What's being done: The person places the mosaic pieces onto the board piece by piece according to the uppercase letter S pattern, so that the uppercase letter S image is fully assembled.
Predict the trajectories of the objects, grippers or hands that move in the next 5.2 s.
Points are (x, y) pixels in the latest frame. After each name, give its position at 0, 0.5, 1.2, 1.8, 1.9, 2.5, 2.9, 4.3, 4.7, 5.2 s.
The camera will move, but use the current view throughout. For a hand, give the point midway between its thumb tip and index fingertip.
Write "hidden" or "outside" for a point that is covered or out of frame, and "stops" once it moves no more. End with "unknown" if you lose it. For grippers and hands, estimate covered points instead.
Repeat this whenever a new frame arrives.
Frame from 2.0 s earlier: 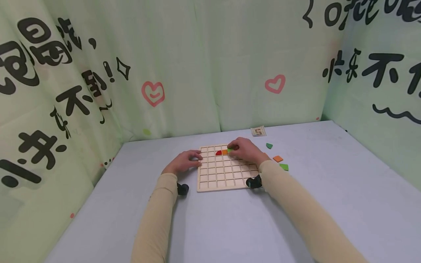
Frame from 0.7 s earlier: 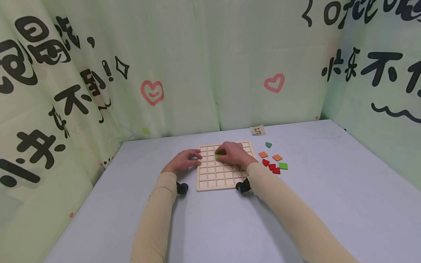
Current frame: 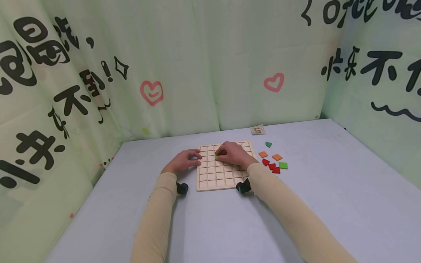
right hand: (222, 156) (222, 157) (222, 155) (239, 142) (245, 139) (268, 139) (272, 143) stops

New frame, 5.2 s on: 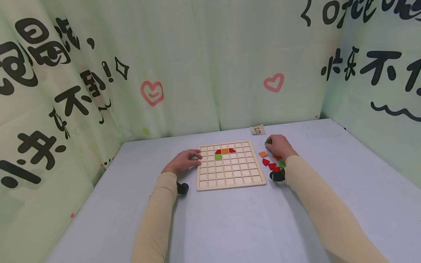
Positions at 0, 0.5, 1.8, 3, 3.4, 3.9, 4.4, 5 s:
dark green quarter-circle tile: (268, 143) (262, 142) (224, 156) (218, 161) stops
right hand: (271, 144) (264, 144) (228, 157) (223, 162) stops

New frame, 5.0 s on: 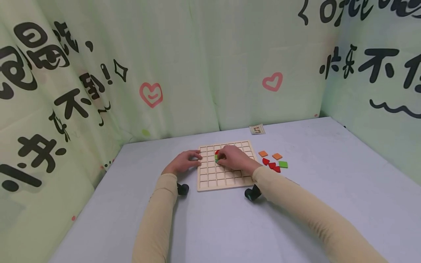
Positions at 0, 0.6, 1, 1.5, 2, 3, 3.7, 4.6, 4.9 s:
orange square tile: (263, 153) (263, 153) (263, 153) (263, 153) (262, 152) (261, 151) (254, 142) (232, 154) (229, 155)
right hand: (223, 160) (246, 144) (260, 146) (263, 152) (264, 151) (263, 149) (256, 143) (235, 157) (231, 158)

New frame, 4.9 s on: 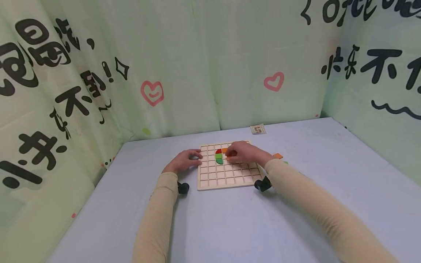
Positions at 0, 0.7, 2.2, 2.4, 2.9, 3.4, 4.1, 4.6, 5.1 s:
right hand: (232, 158) (230, 160) (229, 160) (229, 160) (236, 155) (260, 149) (277, 153) (277, 156) (275, 156)

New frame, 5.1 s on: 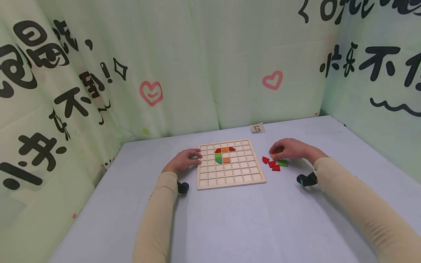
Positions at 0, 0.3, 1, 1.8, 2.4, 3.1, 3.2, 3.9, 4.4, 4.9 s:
red quarter-circle tile: (265, 160) (265, 160) (262, 158) (261, 157) (263, 153) (249, 149) (246, 149) (234, 155) (233, 158) (233, 159)
right hand: (275, 155) (271, 157) (265, 157) (264, 156) (265, 153) (251, 150) (249, 149) (237, 156) stops

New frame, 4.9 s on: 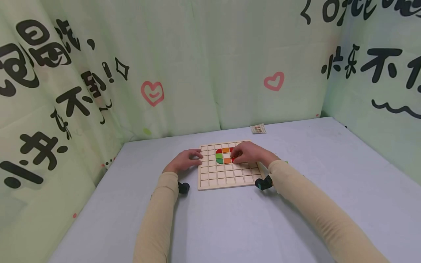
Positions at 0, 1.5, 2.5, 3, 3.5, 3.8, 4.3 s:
right hand: (237, 159) (237, 159) (237, 160) (241, 156) (251, 154) (257, 154) (265, 155)

